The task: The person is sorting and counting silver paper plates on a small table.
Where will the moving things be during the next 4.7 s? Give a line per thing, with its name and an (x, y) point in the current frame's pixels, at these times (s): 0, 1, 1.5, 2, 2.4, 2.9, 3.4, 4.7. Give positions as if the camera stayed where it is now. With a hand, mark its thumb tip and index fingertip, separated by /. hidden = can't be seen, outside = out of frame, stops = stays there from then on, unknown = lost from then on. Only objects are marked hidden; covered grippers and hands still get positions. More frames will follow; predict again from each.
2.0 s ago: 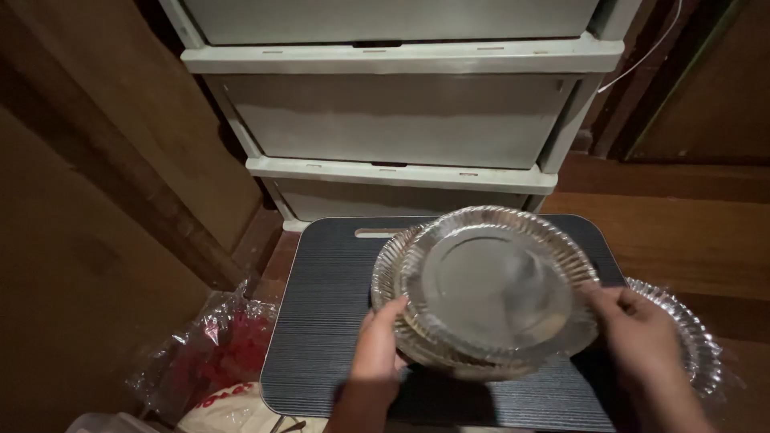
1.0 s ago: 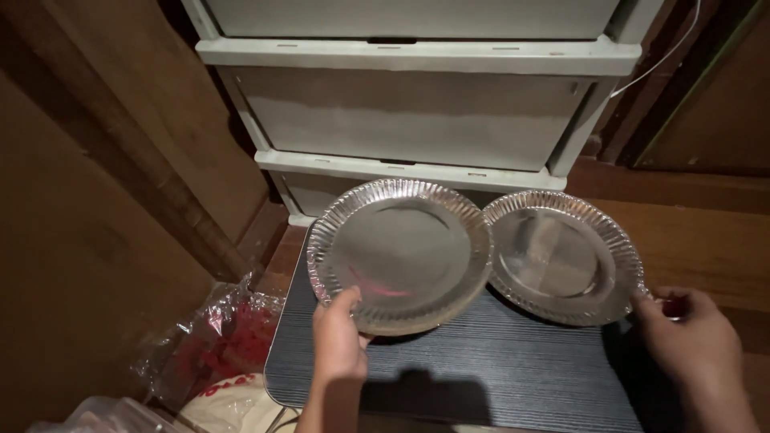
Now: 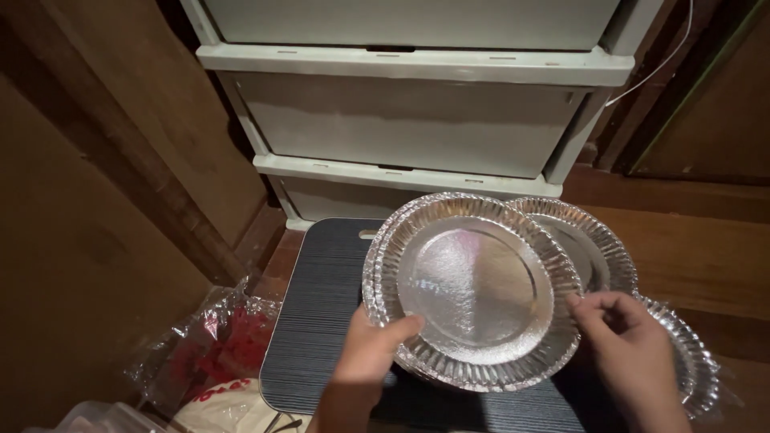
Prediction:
stack of silver paper plates: (463, 290) (379, 258) (400, 259) (446, 280) (467, 290) (455, 287) (411, 264) (423, 270)
silver paper plate: (479, 292) (585, 258) (564, 261) (576, 257) (576, 257) hidden hidden hidden
silver paper plate: hidden (379, 253) (402, 253) (465, 269) (499, 280) (510, 269) (596, 247) (567, 265)
silver paper plate: hidden hidden hidden hidden hidden hidden (411, 259) (434, 246)
left hand: (419, 321)/(415, 302) (308, 279)/(340, 273) (321, 276)/(350, 276) (387, 293)/(394, 281) (415, 301)/(415, 287) (400, 290)/(409, 283) (346, 277)/(363, 275) (377, 292)/(379, 278)
right hand: (576, 301)/(575, 306) (684, 290)/(675, 304) (643, 301)/(654, 322) (592, 295)/(587, 320) (587, 300)/(577, 316) (595, 299)/(586, 319) (674, 291)/(667, 313) (615, 297)/(616, 316)

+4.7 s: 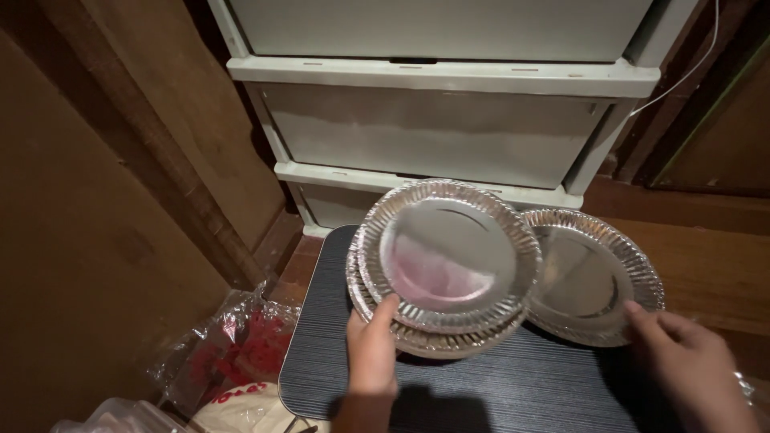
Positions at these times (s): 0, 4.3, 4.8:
stack of silver paper plates: (437, 279) (391, 341) (391, 341)
silver paper plate: (449, 255) (580, 270) (580, 270)

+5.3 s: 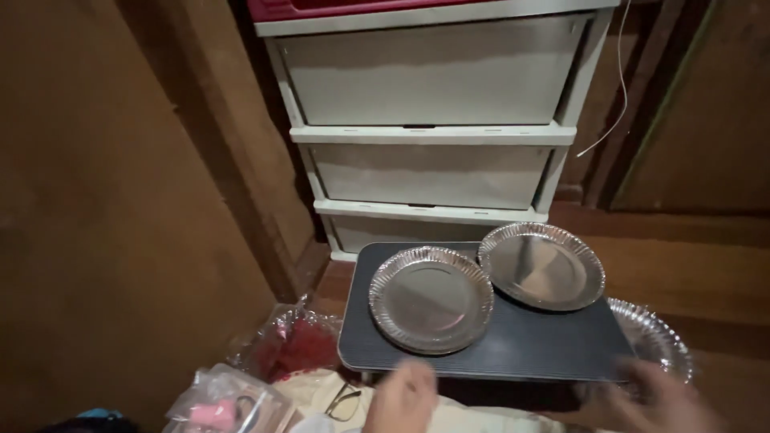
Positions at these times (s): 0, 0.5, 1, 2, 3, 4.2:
stack of silver paper plates: (431, 300) (448, 294) (488, 264) (429, 258) (480, 257) (426, 257)
silver paper plate: (431, 297) (448, 295) (502, 284) (559, 273) (568, 264) hidden
silver paper plate: hidden hidden hidden (416, 273) (492, 289) (578, 267)
left hand: (423, 361)/(419, 358) (397, 314)/(391, 315) (428, 294)/(434, 290) (372, 296)/(375, 294) (427, 293)/(426, 286) (378, 294)/(375, 291)
right hand: (619, 382)/(628, 367) (505, 310)/(515, 304) (584, 306)/(587, 311) (630, 311)/(640, 313) (564, 300)/(564, 312) (643, 288)/(645, 298)

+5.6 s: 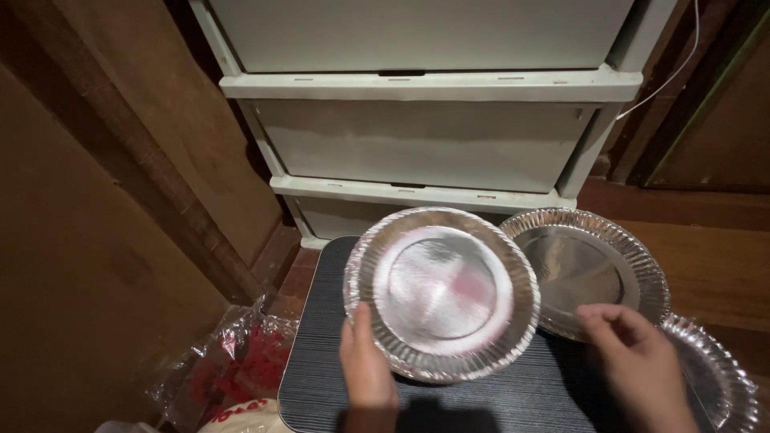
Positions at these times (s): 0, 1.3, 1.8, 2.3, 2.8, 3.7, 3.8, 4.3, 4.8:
stack of silver paper plates: (440, 296) (400, 289) (400, 289) (415, 289) (438, 298) (405, 289) stops
silver paper plate: (443, 292) (596, 268) (582, 279) (588, 276) (588, 276) hidden hidden hidden hidden
silver paper plate: hidden (401, 285) (401, 285) (417, 286) (470, 294) (614, 254) (612, 257) (608, 273) (601, 275)
left hand: (361, 306)/(379, 302) (342, 309)/(347, 299) (336, 308)/(347, 300) (343, 309)/(353, 304) (385, 316)/(380, 303) (352, 311)/(354, 304) (350, 310)/(353, 303) (350, 310)/(352, 301) (327, 310)/(344, 301)
right hand: (590, 315)/(584, 316) (690, 310)/(707, 309) (678, 310)/(688, 319) (630, 310)/(635, 308) (576, 318)/(579, 307) (688, 305)/(710, 301) (691, 306)/(714, 305) (679, 301)/(723, 305) (686, 302)/(694, 303)

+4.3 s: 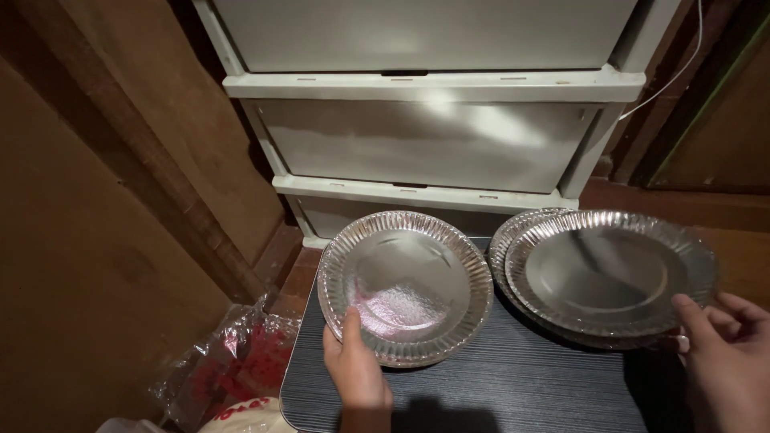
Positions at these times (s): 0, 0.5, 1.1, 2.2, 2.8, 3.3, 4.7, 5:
stack of silver paper plates: (404, 290) (406, 287) (404, 288) (466, 308) (482, 319) (438, 308) (404, 287) (421, 291)
silver paper plate: (610, 273) (603, 275) (586, 278) (574, 264) (574, 264) hidden hidden hidden
silver paper plate: (404, 286) (406, 285) (404, 285) (468, 308) (487, 319) (533, 291) (571, 270) (570, 265)
silver paper plate: hidden hidden hidden hidden hidden hidden (412, 281) (430, 285)
left hand: (350, 311)/(352, 302) (327, 312)/(344, 302) (322, 314)/(342, 299) (370, 307)/(394, 299) (382, 306)/(405, 299) (358, 310)/(385, 306) (341, 313)/(348, 304) (358, 314)/(363, 307)
right hand: (682, 301)/(727, 305) (689, 303)/(697, 303) (681, 313)/(703, 310) (588, 316)/(589, 317) (583, 321)/(585, 328) (634, 312)/(640, 313) (655, 322)/(673, 323) (616, 317)/(614, 314)

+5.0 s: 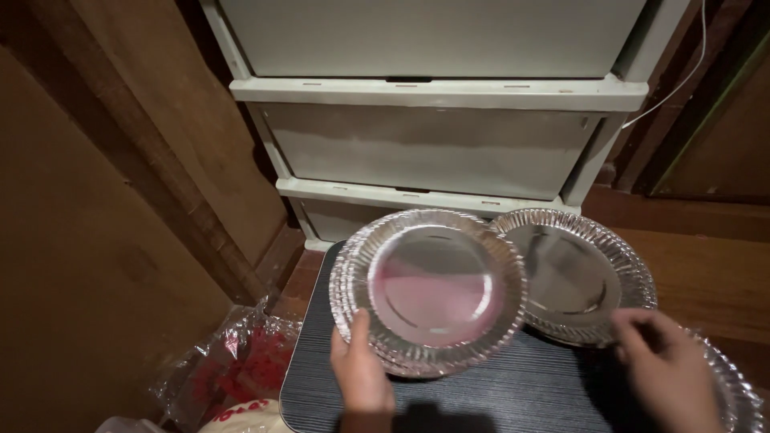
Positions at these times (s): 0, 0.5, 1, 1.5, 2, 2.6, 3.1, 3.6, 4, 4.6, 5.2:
stack of silver paper plates: (425, 293) (459, 309) (461, 309) (422, 297) (402, 290) (456, 308) (471, 312) (460, 307) (412, 290) (402, 286) (403, 286)
silver paper plate: (434, 287) (479, 305) (486, 302) (593, 269) (573, 275) (582, 274) (582, 274) hidden hidden hidden hidden
silver paper plate: hidden hidden hidden (427, 292) (406, 284) (469, 302) (483, 309) (507, 301) (605, 268) (604, 281) (570, 275)
left hand: (363, 314)/(367, 307) (395, 315)/(395, 305) (395, 315)/(399, 308) (343, 314)/(364, 303) (329, 320)/(349, 305) (377, 318)/(389, 309) (389, 319)/(401, 308) (376, 316)/(390, 308) (348, 318)/(354, 309) (339, 318)/(344, 307) (342, 318)/(346, 306)
right hand: (618, 324)/(617, 321) (591, 328)/(598, 312) (583, 328)/(581, 312) (679, 316)/(681, 308) (648, 323)/(650, 323) (592, 329)/(591, 312) (583, 334)/(590, 315) (615, 331)/(623, 313) (695, 320)/(724, 315) (692, 320)/(720, 316) (651, 321)/(661, 323)

